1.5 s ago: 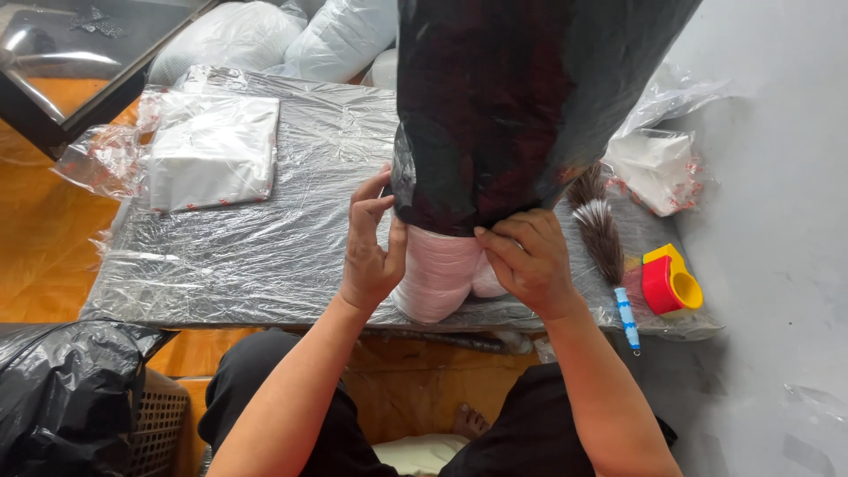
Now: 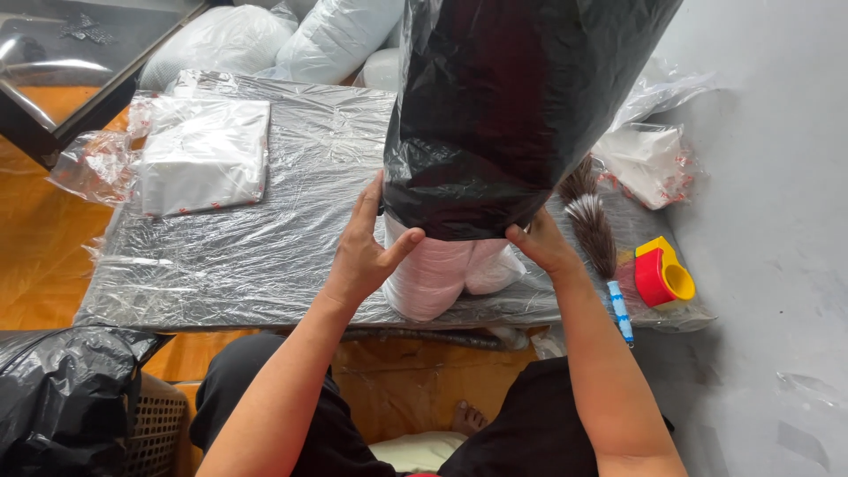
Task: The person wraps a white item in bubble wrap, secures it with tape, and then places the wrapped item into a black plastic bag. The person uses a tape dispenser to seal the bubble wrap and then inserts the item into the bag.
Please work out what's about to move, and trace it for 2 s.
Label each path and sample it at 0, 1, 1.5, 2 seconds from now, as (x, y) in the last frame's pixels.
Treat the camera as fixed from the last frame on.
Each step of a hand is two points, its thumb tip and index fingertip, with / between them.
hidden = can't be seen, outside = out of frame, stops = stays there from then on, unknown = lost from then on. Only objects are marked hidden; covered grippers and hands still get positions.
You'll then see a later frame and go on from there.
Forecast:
black plastic bag: (504, 106) (490, 122) (491, 126) (463, 128)
left hand: (425, 233)/(379, 169) (451, 261)/(370, 168) (447, 274)/(377, 182) (432, 270)/(380, 196)
right hand: (499, 238)/(512, 190) (487, 252)/(505, 195) (478, 263)/(489, 226) (469, 256)/(472, 226)

